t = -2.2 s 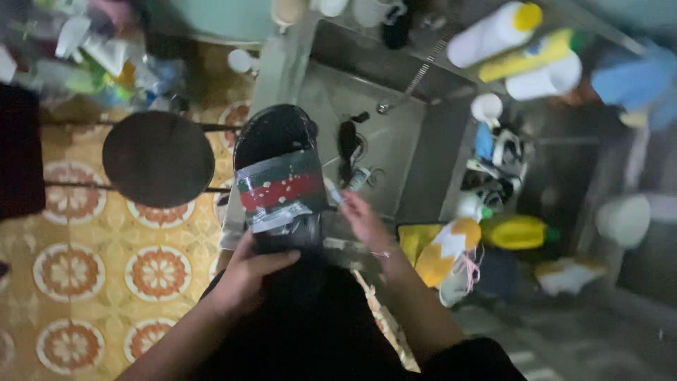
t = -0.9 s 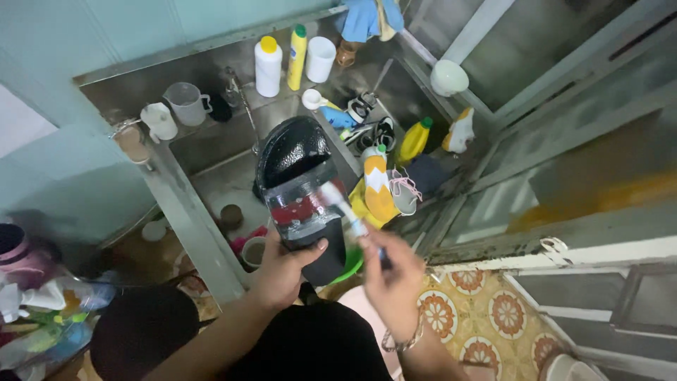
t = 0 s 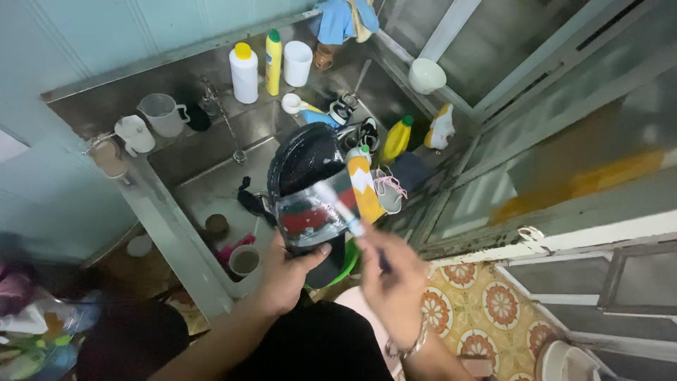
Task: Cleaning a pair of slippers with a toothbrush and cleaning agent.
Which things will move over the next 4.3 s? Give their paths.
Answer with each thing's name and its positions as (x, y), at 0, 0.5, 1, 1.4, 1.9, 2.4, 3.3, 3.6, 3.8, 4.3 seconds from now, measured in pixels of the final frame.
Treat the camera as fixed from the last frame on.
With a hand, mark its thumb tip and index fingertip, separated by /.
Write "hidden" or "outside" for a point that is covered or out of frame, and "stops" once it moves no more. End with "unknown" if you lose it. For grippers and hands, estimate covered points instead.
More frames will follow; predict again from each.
black slipper with green and red strap: (311, 207) (300, 199) (307, 198) (306, 201) (314, 208) (318, 215) (320, 219) (316, 216) (321, 218) (324, 221)
white and blue toothbrush: (352, 222) (353, 211) (363, 206) (351, 216) (365, 206) (381, 199) (385, 204) (388, 205) (373, 219) (400, 202)
left hand: (329, 249)/(317, 223) (320, 241)/(315, 214) (314, 239)/(324, 216) (302, 238)/(327, 221) (303, 243)/(332, 230) (305, 247)/(337, 242) (305, 254)/(339, 248) (303, 252)/(335, 242) (306, 252)/(341, 254) (310, 257)/(341, 247)
right hand: (364, 240)/(366, 226) (371, 222)/(372, 209) (372, 223)/(375, 210) (371, 224)/(372, 217) (380, 216)/(383, 205) (387, 217)/(389, 203) (393, 218)/(395, 203) (393, 218)/(396, 203) (388, 225)/(393, 208) (405, 218)/(409, 203)

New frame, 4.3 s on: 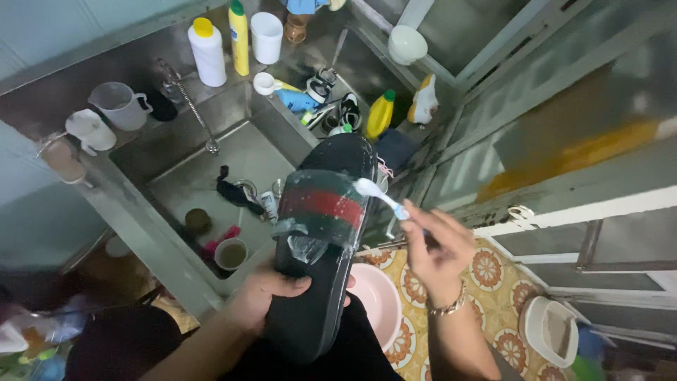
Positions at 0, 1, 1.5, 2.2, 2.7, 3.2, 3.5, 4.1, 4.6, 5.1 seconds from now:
black slipper with green and red strap: (317, 237) (305, 231) (297, 229) (270, 225) (260, 223) (240, 222) (238, 224) (226, 226) (244, 217) (215, 193)
white and blue toothbrush: (397, 207) (365, 257) (371, 223) (352, 229) (300, 233) (283, 241) (272, 233) (248, 222) (236, 233) (234, 262)
left hand: (308, 282)/(338, 261) (293, 268)/(329, 258) (281, 260)/(319, 262) (272, 265)/(289, 252) (281, 272)/(258, 222) (268, 271)/(235, 221) (260, 270)/(230, 222) (145, 255)/(239, 222) (166, 245)/(246, 217) (174, 237)/(215, 205)
right hand: (404, 224)/(407, 208) (384, 251)/(385, 237) (378, 241)/(378, 233) (365, 238)/(365, 225) (322, 248)/(317, 230) (305, 262)/(296, 238) (294, 255)/(290, 232) (268, 250)/(259, 244) (254, 251)/(246, 233) (255, 278)/(249, 257)

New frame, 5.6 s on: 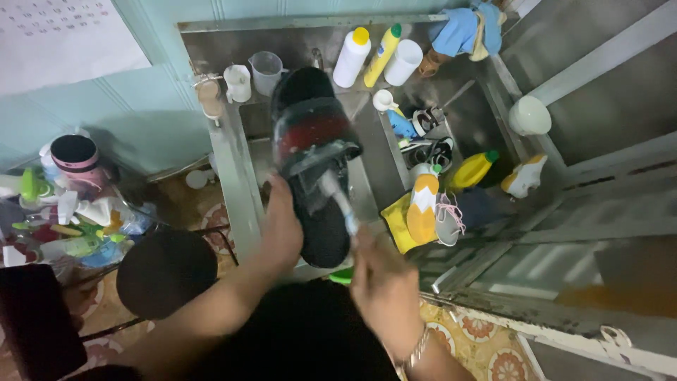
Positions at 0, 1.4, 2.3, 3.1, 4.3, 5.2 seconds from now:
black slipper with green and red strap: (315, 164) (311, 151) (298, 147) (247, 206) (358, 210) (374, 211)
white and blue toothbrush: (349, 217) (337, 245) (354, 221) hidden (412, 209) (404, 229)
left hand: (273, 178)/(307, 177) (276, 166)/(318, 159) (263, 167)/(296, 160) (212, 209)/(247, 212) (349, 256)/(344, 204) (363, 259)/(352, 202)
right hand: (351, 252)/(352, 237) (346, 264)/(348, 240) (363, 250)/(359, 237) (290, 252)/(289, 253) (422, 217)/(422, 208) (427, 235)/(425, 230)

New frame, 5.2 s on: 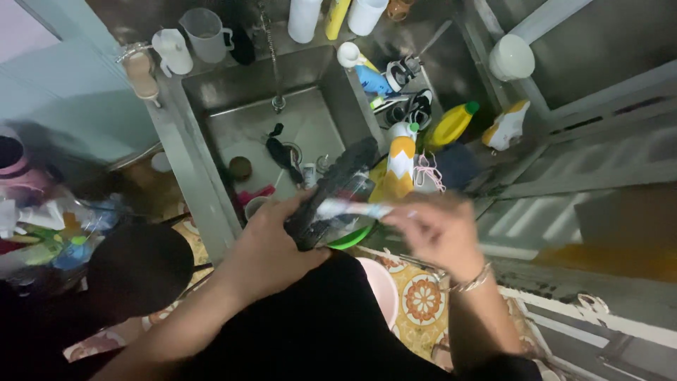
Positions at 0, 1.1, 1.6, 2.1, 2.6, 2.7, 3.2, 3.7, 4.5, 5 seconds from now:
black slipper with green and red strap: (333, 197) (341, 166) (337, 161) (287, 128) (225, 157) (213, 175) (206, 185) (205, 187) (211, 183) (202, 177)
white and blue toothbrush: (370, 211) (352, 227) (366, 202) (379, 222) (344, 207) (368, 193) (321, 215) (358, 197) (335, 214) (369, 204)
left hand: (325, 252)/(309, 189) (337, 235)/(313, 169) (345, 231)/(311, 160) (274, 151)/(272, 131) (277, 169)/(272, 155) (269, 171)/(265, 154) (261, 182)/(275, 168) (281, 195)/(283, 180) (253, 184)/(263, 166) (228, 183)/(243, 159)
right hand: (395, 214)/(392, 208) (380, 227)/(378, 215) (384, 220)/(381, 211) (387, 232)/(393, 219) (359, 219)/(365, 210) (365, 213)/(370, 204) (343, 223)/(345, 217) (357, 220)/(360, 214) (357, 226)/(361, 219) (375, 223)/(379, 212)

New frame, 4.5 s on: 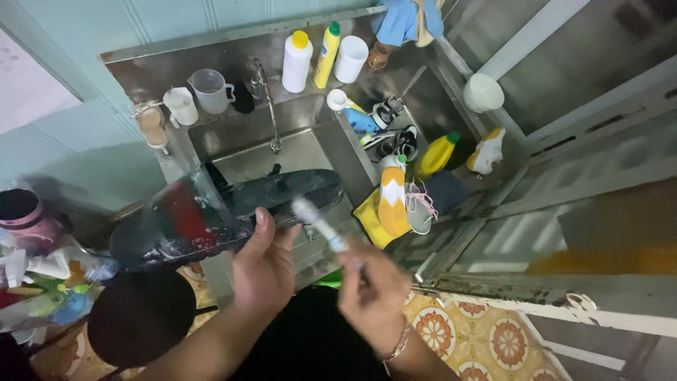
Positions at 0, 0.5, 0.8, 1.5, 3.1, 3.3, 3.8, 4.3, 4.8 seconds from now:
black slipper with green and red strap: (222, 217) (216, 210) (249, 190) (277, 192) (186, 232) (180, 278) (155, 261) (120, 238) (160, 159)
white and blue toothbrush: (334, 240) (366, 231) (353, 230) (335, 248) (299, 211) (250, 130) (240, 110) (229, 89) (239, 188)
left hand: (260, 216)/(269, 200) (239, 215)/(252, 193) (216, 193)/(257, 176) (243, 193)/(292, 173) (150, 255)/(198, 233) (144, 305)/(175, 286) unknown
right hand: (356, 250)/(358, 244) (372, 248)/(375, 237) (359, 246)/(361, 235) (344, 258)/(349, 251) (307, 223)/(304, 212) (260, 136)/(260, 127) (199, 96)/(204, 97) (241, 102)/(236, 95) (249, 202)/(246, 188)

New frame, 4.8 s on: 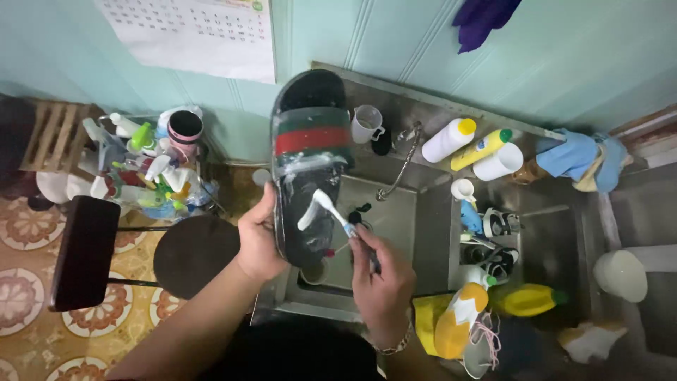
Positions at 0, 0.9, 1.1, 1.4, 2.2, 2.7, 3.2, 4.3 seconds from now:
black slipper with green and red strap: (311, 167) (287, 160) (271, 155) (249, 159) (243, 180) (268, 199) (298, 206) (317, 267)
white and blue toothbrush: (348, 228) (331, 294) (358, 272) (358, 273) (332, 289) (344, 287) (350, 301) (370, 287)
left hand: (266, 180)/(311, 179) (244, 198)/(302, 186) (227, 204)/(288, 182) (210, 213)/(272, 183) (207, 207)/(255, 179) (226, 210)/(272, 190) (248, 204)/(324, 203) (278, 261)/(332, 287)
right hand: (347, 244)/(352, 231) (350, 300)/(353, 287) (361, 290)/(364, 279) (358, 290)/(362, 281) (348, 292)/(351, 281) (354, 289)/(357, 284) (363, 298)/(365, 294) (393, 293)/(394, 288)

